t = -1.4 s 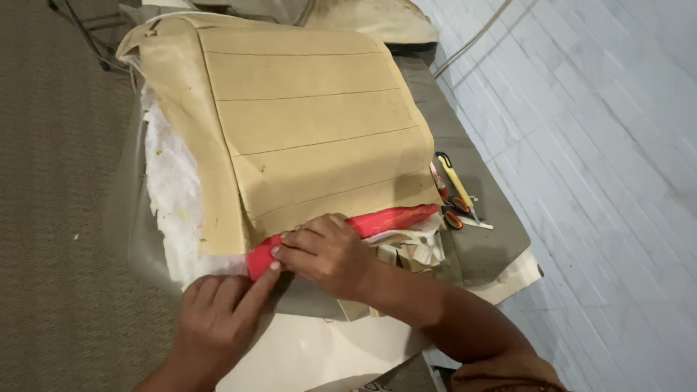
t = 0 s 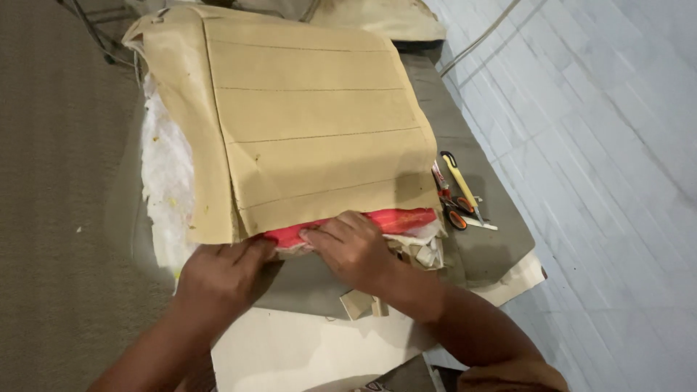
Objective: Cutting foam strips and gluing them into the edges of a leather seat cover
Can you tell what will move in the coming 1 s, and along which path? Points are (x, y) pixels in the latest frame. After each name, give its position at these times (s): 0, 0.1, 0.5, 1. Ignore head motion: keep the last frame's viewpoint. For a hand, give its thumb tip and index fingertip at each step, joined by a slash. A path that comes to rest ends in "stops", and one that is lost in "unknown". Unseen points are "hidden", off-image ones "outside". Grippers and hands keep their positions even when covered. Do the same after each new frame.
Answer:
left hand: (277, 257)/(269, 250) (275, 251)/(267, 247) (330, 254)/(328, 229) (330, 241)/(322, 228)
right hand: (302, 241)/(307, 239) (305, 251)/(309, 240) (343, 230)/(340, 230) (352, 229)/(353, 223)

